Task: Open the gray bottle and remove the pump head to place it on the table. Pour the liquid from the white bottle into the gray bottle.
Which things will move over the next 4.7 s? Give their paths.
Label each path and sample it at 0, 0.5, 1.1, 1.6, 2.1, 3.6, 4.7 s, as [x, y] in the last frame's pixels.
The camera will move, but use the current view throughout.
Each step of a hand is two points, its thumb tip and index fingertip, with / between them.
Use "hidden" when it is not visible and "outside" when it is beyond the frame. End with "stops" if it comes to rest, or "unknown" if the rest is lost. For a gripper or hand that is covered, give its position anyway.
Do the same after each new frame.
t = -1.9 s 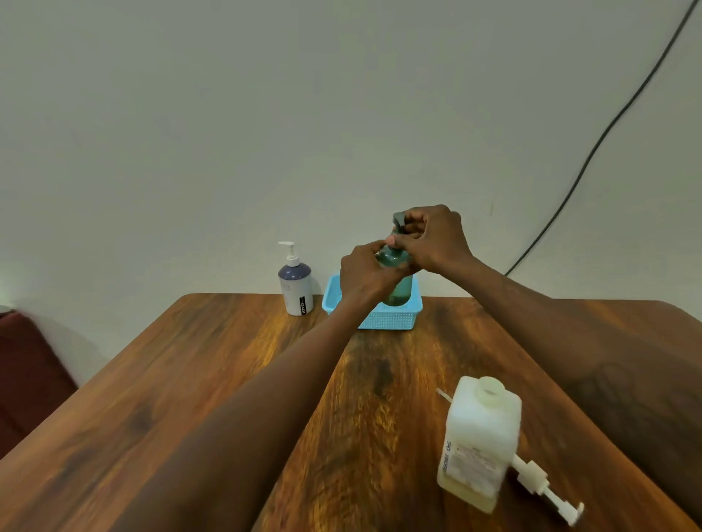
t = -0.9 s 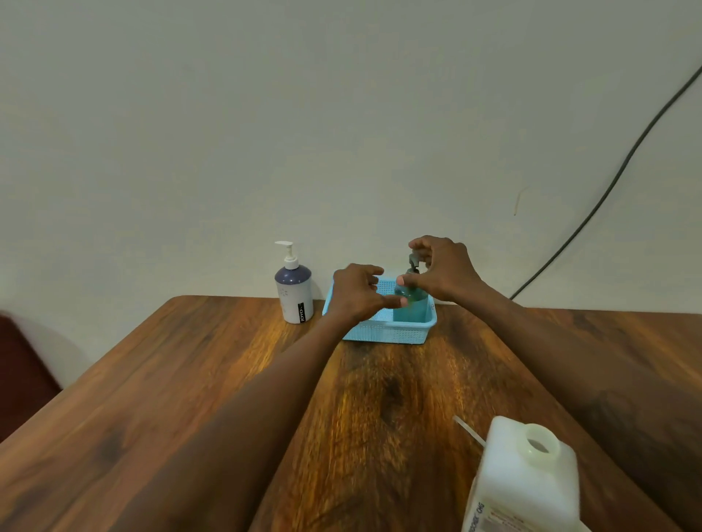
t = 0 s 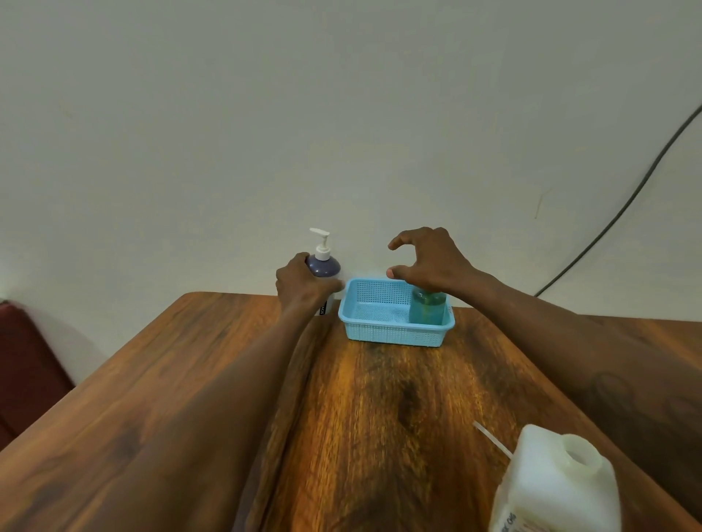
gray bottle with purple top: [322, 284] [349, 282] [384, 515] outside outside outside outside
small white pump head: [322, 243] [360, 224] [420, 376] [393, 520] outside outside outside
left hand: [344, 282]/[318, 263] [385, 281]/[353, 252] [442, 491]/[398, 416] outside/[385, 531] outside/[388, 517] outside/[295, 466] outside/[421, 438]
right hand: [386, 273]/[390, 248] [367, 257]/[381, 235] [375, 383]/[417, 394] [383, 524]/[378, 436] outside/[364, 440] outside/[404, 524] [521, 524]/[555, 402]

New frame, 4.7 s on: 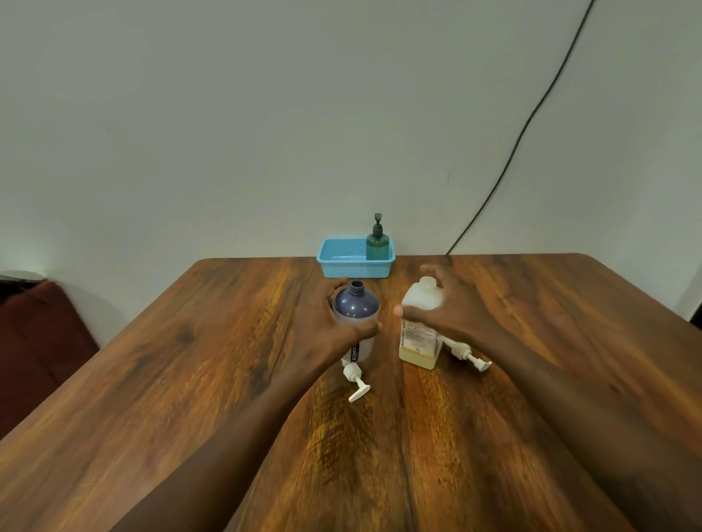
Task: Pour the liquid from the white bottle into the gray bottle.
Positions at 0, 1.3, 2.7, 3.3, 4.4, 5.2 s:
gray bottle with purple top: [355, 322] [352, 322] [343, 324] [340, 326] stops
white rectangular bottle: [422, 324] [397, 263] [392, 249] [389, 247] [384, 239] [374, 236]
right hand: [397, 311]/[422, 268] [396, 278]/[392, 235] [399, 269]/[373, 234] [399, 269]/[372, 234] [397, 261]/[364, 235] [386, 259]/[355, 245]

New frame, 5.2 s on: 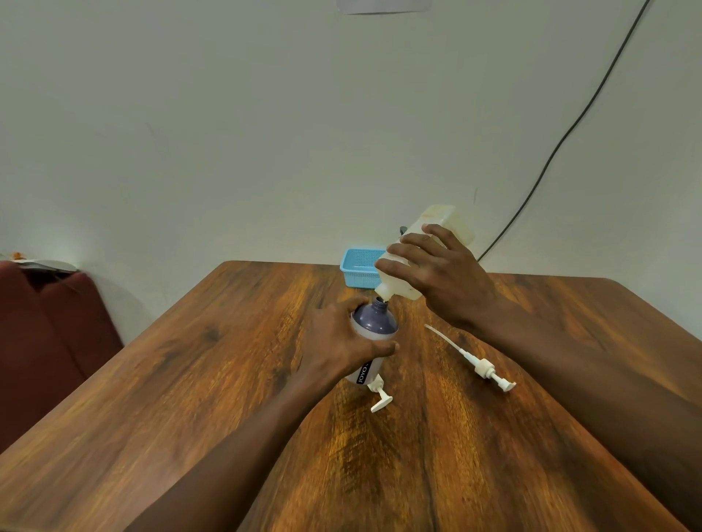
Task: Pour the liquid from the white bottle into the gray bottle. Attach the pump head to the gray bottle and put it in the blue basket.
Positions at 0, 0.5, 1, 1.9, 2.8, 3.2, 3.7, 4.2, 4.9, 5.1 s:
gray bottle with purple top: [370, 340] [371, 339] [372, 341] [327, 349] [326, 351] [340, 339] [346, 330] [354, 338] [359, 307] [356, 297]
small white pump head: [378, 390] [378, 390] [378, 390] [379, 391] [369, 237] [352, 268] [354, 271] [360, 279] [362, 246] [359, 240]
white rectangular bottle: [421, 251] [425, 313] [434, 334] stops
left hand: [397, 339]/[374, 299] [399, 344]/[376, 304] [398, 347]/[375, 303] [350, 353]/[329, 310] [351, 351]/[325, 313] [365, 340]/[339, 298] [374, 322]/[349, 289] [378, 330]/[360, 299] [384, 294]/[361, 271] [383, 286]/[359, 260]
right hand: [418, 273]/[387, 258] [411, 327]/[420, 279] [428, 337]/[445, 291] [388, 389]/[366, 380] [367, 243]/[365, 227] [352, 276]/[346, 259] [349, 292]/[351, 271] [354, 301]/[352, 285] [353, 261]/[369, 233] [359, 256]/[356, 226]

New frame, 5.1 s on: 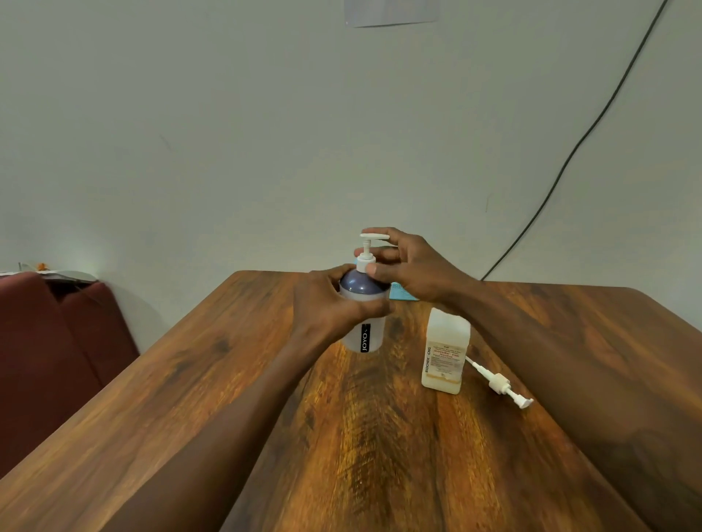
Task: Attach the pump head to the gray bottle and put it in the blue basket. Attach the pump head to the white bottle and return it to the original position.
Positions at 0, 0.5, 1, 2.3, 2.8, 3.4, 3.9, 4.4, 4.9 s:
gray bottle with purple top: [364, 310] [366, 287] [370, 259] [373, 268] stops
small white pump head: [366, 253] [369, 238] [373, 223] [369, 243] stops
white rectangular bottle: [446, 349] [446, 349] [446, 349] [446, 349] [446, 349] [447, 349] [437, 345] [404, 334] [380, 335]
long white pump head: [499, 384] [499, 384] [499, 384] [499, 384] [499, 384] [499, 384] [497, 384] [464, 343] [440, 229]
left hand: [391, 300]/[367, 273] [392, 275]/[368, 256] [392, 252]/[374, 241] [389, 272]/[370, 260] [384, 274]/[362, 257] [467, 351]/[449, 309] [458, 347]/[434, 308] [422, 337]/[397, 299] [404, 329]/[373, 294]
right hand: [367, 269]/[364, 238] [369, 249]/[368, 221] [378, 224]/[373, 214] [371, 244]/[378, 240] [405, 257]/[408, 248] [464, 298]/[457, 290] [511, 388]/[489, 387] [467, 339]/[448, 330] [439, 229]/[433, 223]

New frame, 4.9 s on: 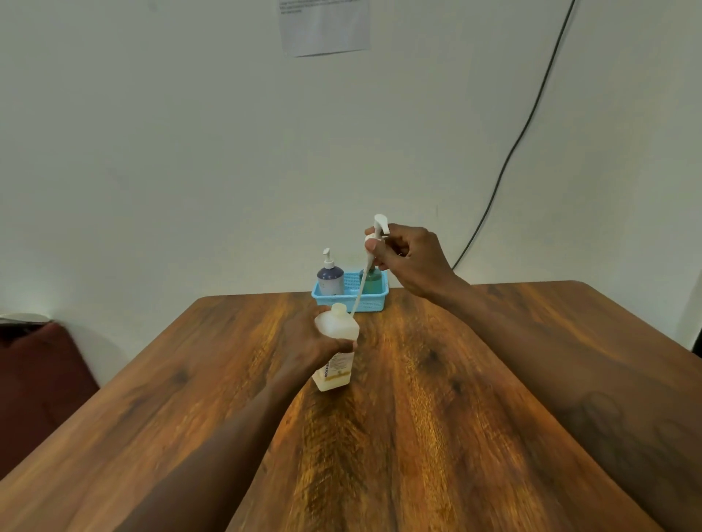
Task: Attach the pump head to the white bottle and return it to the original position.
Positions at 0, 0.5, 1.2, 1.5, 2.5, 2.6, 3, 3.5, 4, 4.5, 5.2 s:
white rectangular bottle: [336, 348] [335, 344] [350, 318] [355, 307] [368, 306] [362, 304] [361, 308] [361, 314] [369, 310] [374, 305] [380, 304]
long white pump head: [373, 241] [361, 226] [352, 242] [356, 238] [376, 238] [368, 236] [363, 242] [372, 246] [372, 242] [382, 236] [375, 240]
left hand: [355, 339]/[325, 308] [356, 339]/[325, 305] [372, 304]/[337, 273] [375, 280]/[337, 250] [389, 282]/[354, 254] [383, 281]/[345, 250] [380, 284]/[349, 260] [381, 292]/[358, 268] [391, 284]/[361, 267] [399, 282]/[357, 242] [401, 284]/[370, 256]
right hand: [371, 241]/[368, 236] [360, 223]/[359, 220] [349, 245]/[345, 241] [355, 247]/[348, 240] [349, 249]/[378, 259] [351, 237]/[361, 247] [365, 249]/[362, 236] [376, 258]/[371, 244] [350, 254]/[381, 250] [369, 247]/[370, 245] [368, 253]/[385, 245]

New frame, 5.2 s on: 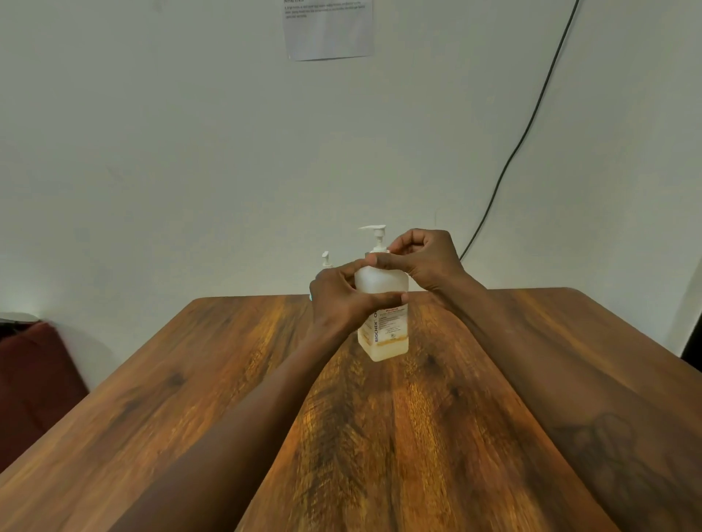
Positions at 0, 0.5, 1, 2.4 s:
white rectangular bottle: [382, 308] [393, 316] [391, 325] [456, 271]
long white pump head: [378, 245] [383, 256] [393, 268] [461, 234]
left hand: [404, 289]/[373, 260] [408, 304]/[385, 277] [403, 318]/[395, 286] [471, 262]/[453, 244]
right hand: [372, 257]/[388, 250] [381, 268]/[382, 247] [385, 251]/[386, 246] [454, 241]/[463, 236]

